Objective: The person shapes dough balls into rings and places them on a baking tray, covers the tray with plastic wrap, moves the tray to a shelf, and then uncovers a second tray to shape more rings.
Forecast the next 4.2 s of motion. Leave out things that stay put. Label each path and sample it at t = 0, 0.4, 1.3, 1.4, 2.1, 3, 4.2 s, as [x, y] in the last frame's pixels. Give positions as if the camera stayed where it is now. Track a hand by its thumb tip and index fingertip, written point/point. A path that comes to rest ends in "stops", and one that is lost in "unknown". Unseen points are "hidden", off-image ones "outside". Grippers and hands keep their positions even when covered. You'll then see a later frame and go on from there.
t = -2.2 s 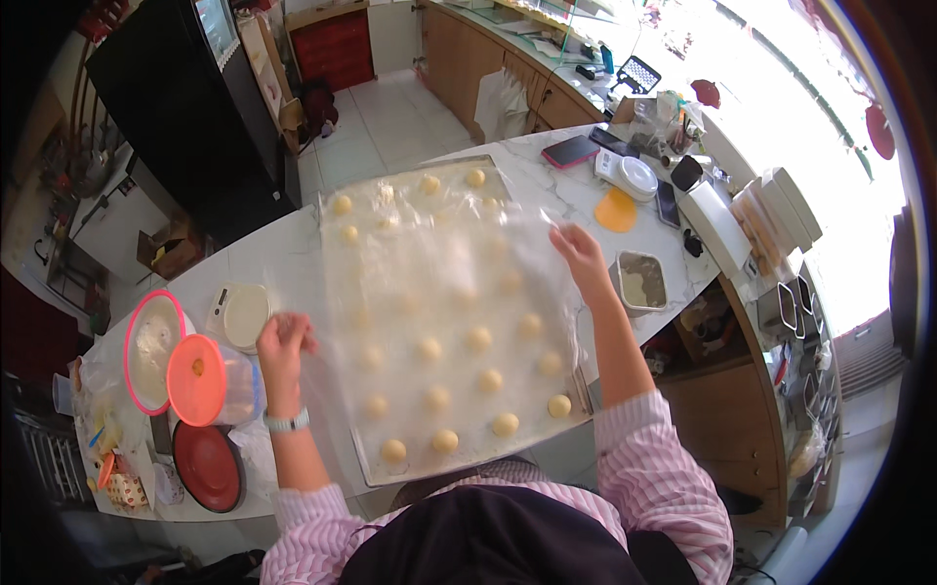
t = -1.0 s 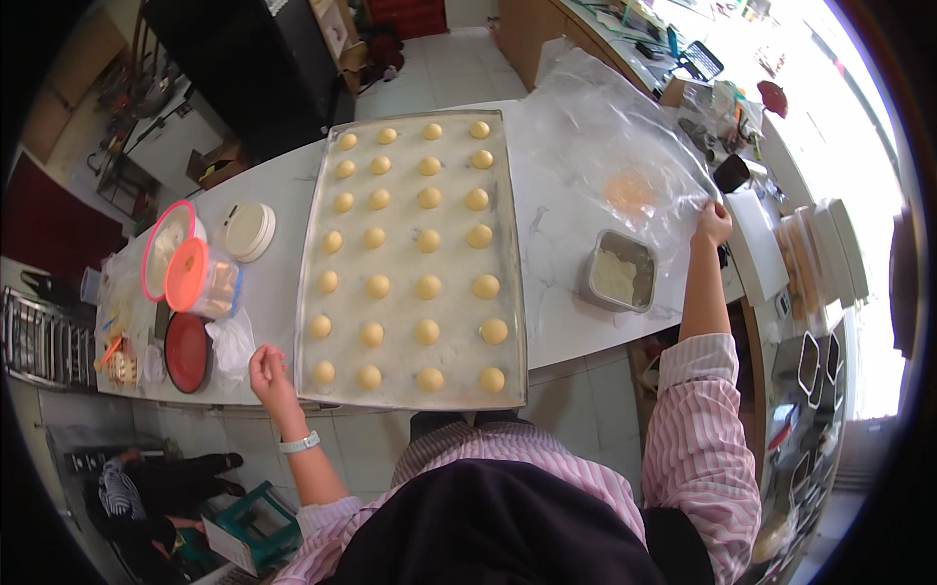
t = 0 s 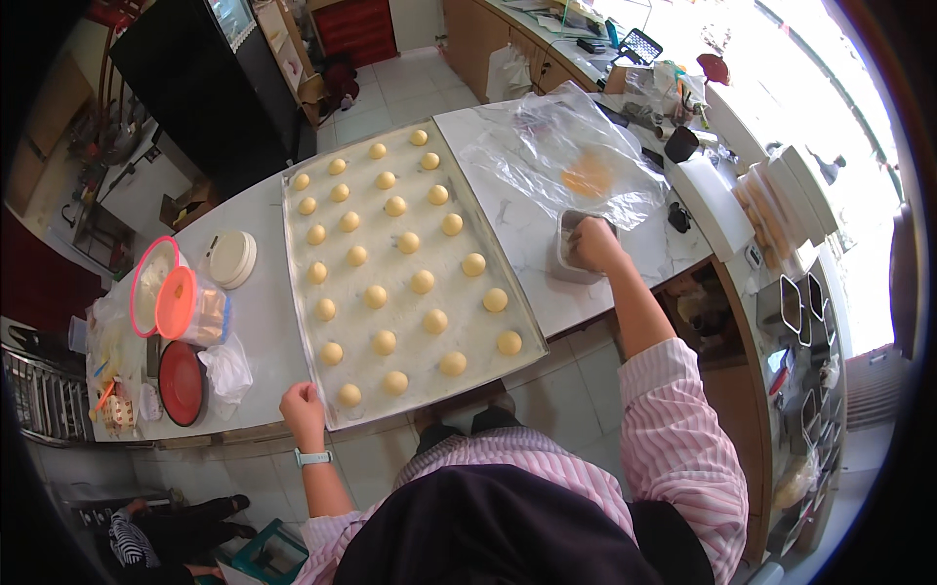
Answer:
left hand: [308, 383]/[303, 381] [423, 324]/[472, 331] [380, 342]/[411, 330] [379, 344]/[408, 332] [432, 348]/[457, 342] [397, 327]/[432, 317] [476, 359]/[495, 364]
right hand: [578, 246]/[571, 238] [522, 318]/[516, 304] [496, 372]/[505, 333] [508, 362]/[513, 328] [585, 248]/[579, 240] [495, 380]/[501, 334] [512, 361]/[513, 342]

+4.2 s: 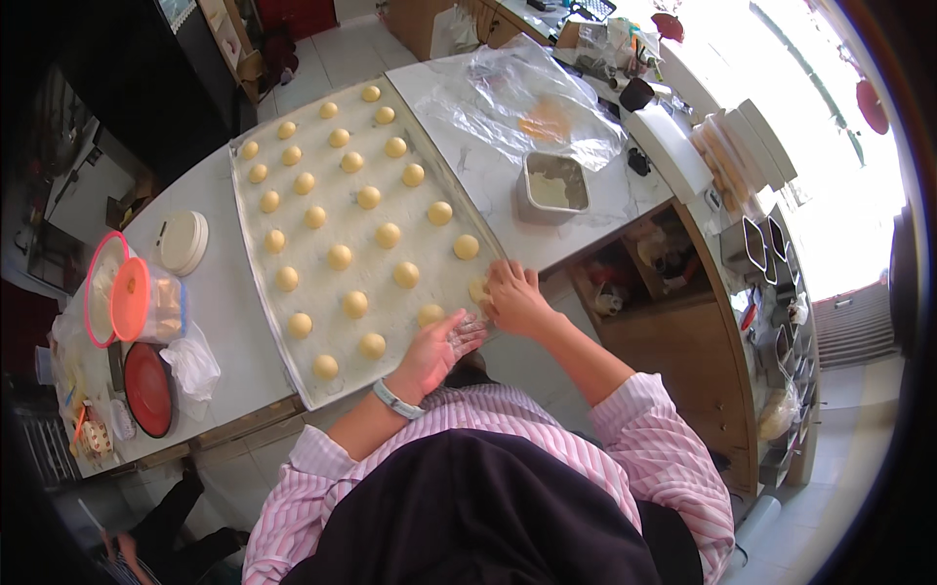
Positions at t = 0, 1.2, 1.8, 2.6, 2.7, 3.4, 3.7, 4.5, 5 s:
pale yellow dough piece: [482, 290] [483, 277] [486, 296] [491, 296] [490, 289] [491, 295] [495, 305] [498, 297] [490, 289]
left hand: [454, 310]/[473, 314] [476, 270]/[479, 262] [477, 273]/[480, 273] [477, 275]/[482, 277] [477, 275]/[483, 277] [477, 277]/[484, 278] [489, 288]/[493, 288] [491, 283]/[493, 285] [435, 260]/[436, 257]
right hand: [488, 310]/[486, 291] [497, 273]/[491, 257] [498, 280]/[491, 269] [504, 283]/[497, 272] [505, 281]/[499, 269] [506, 290]/[500, 268] [499, 299]/[488, 274] [502, 295]/[494, 269] [498, 281]/[492, 270]

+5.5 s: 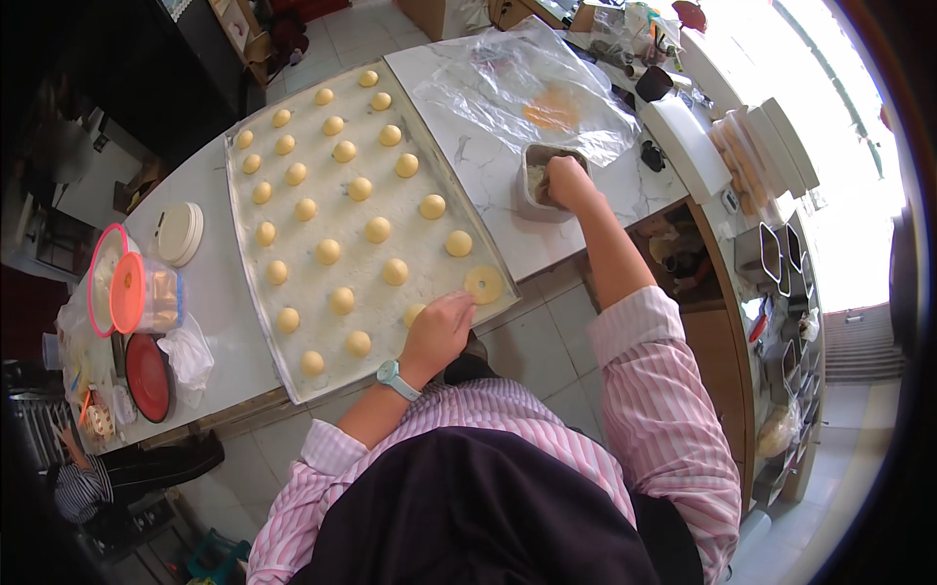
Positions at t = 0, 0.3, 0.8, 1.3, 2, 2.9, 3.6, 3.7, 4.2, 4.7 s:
pale yellow dough piece: [414, 314] [417, 315] [421, 317] [416, 316] [419, 318] [424, 306] [435, 306] stops
left hand: [470, 308]/[470, 297] [412, 270]/[449, 273] [285, 377]/[313, 344] [304, 393]/[318, 365] [403, 346]/[421, 338] [409, 311]/[401, 297] [416, 304]/[419, 295] [431, 305]/[436, 297] [427, 298]/[436, 296] [418, 295]/[430, 297]
right hand: [552, 187]/[547, 181] [507, 229]/[502, 207] [429, 366]/[404, 319] [436, 318]/[414, 306] [434, 330]/[421, 309] [432, 301]/[421, 282] [449, 291]/[440, 281] stops

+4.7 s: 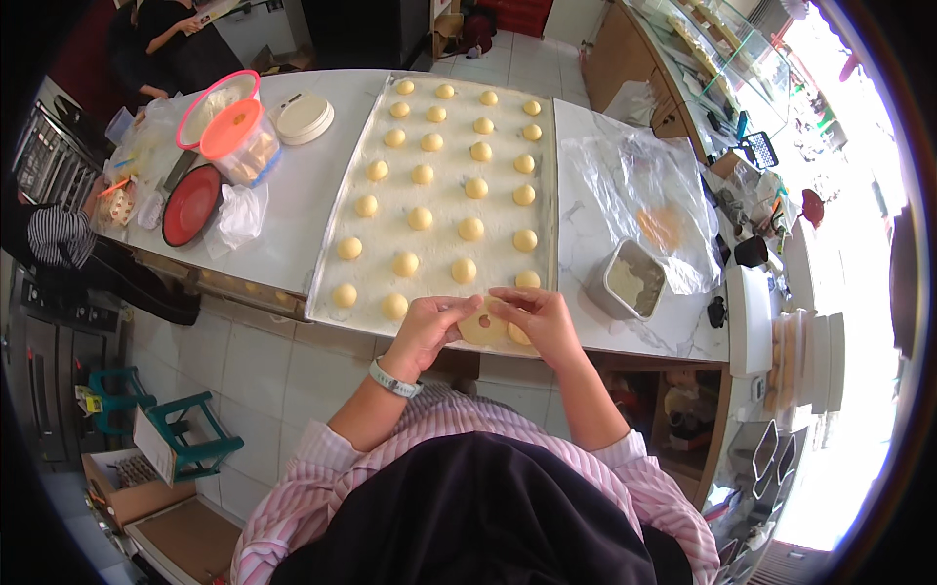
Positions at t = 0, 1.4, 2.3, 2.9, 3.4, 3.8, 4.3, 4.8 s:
pale yellow dough piece: [394, 306] [394, 306] [394, 306] [396, 308] [406, 310] [395, 304] [382, 284] [375, 289]
left hand: [476, 299]/[482, 308] [507, 349]/[492, 298] [270, 350]/[303, 329] [282, 344]/[310, 326] [336, 340]/[363, 331] [381, 297]/[391, 297] [378, 286]/[380, 280] [359, 285]/[364, 275]
right hand: [497, 311]/[495, 297] [633, 276]/[632, 274] [392, 352]/[381, 302] [420, 308]/[408, 305] [420, 324]/[412, 307] [392, 317]/[391, 295] [386, 285]/[382, 269] [381, 281]/[378, 267]

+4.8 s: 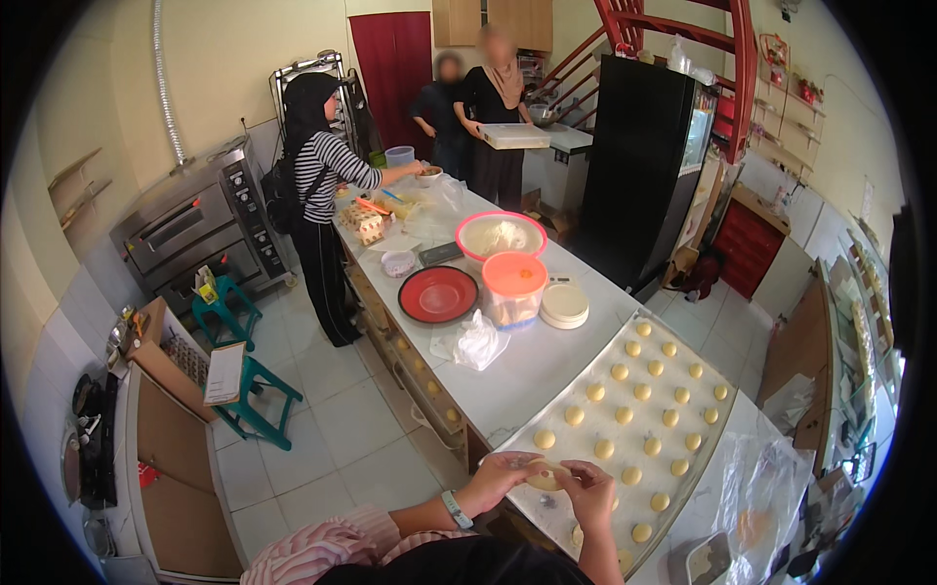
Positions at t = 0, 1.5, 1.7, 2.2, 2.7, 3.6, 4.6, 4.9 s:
pale yellow dough piece: [546, 475] [544, 490] [542, 493] [548, 490] [545, 497] [550, 506] stops
left hand: [541, 467]/[545, 461] [541, 479]/[545, 482] [541, 478]/[545, 481] [548, 473]/[553, 477] [551, 479]/[550, 489] [546, 521]/[563, 498] [420, 407]/[461, 418] [413, 421]/[445, 428]
right hand: [557, 475]/[561, 464] [549, 488]/[552, 477] [553, 488]/[555, 475] [560, 488]/[564, 474] [556, 497]/[560, 481] [709, 560]/[708, 557] [489, 494]/[508, 461] [495, 494]/[515, 461]

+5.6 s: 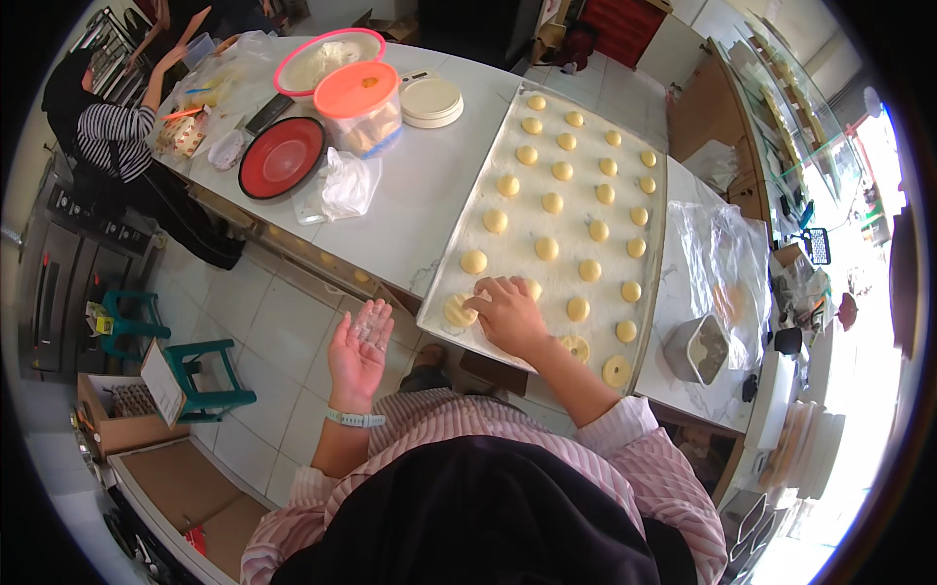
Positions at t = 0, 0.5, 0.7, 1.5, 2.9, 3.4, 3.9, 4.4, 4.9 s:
pale yellow dough piece: [461, 310] [464, 314] [459, 327] [485, 312] [492, 328] [494, 334] [490, 330] [477, 314] [466, 311]
left hand: [345, 314]/[372, 302] [402, 331]/[428, 332] [446, 331]/[465, 335] [491, 296]/[488, 279] [499, 302]/[500, 298] [488, 311]/[493, 310] [483, 310]/[489, 315] [428, 278]/[430, 277] [494, 353]/[488, 306]
right hand: [483, 314]/[471, 308] [474, 333]/[473, 316] [464, 333]/[467, 311] [504, 303]/[506, 279] [509, 316]/[506, 294] [503, 318]/[498, 303] [499, 320]/[494, 304] [477, 316]/[472, 303] [700, 339]/[700, 332]

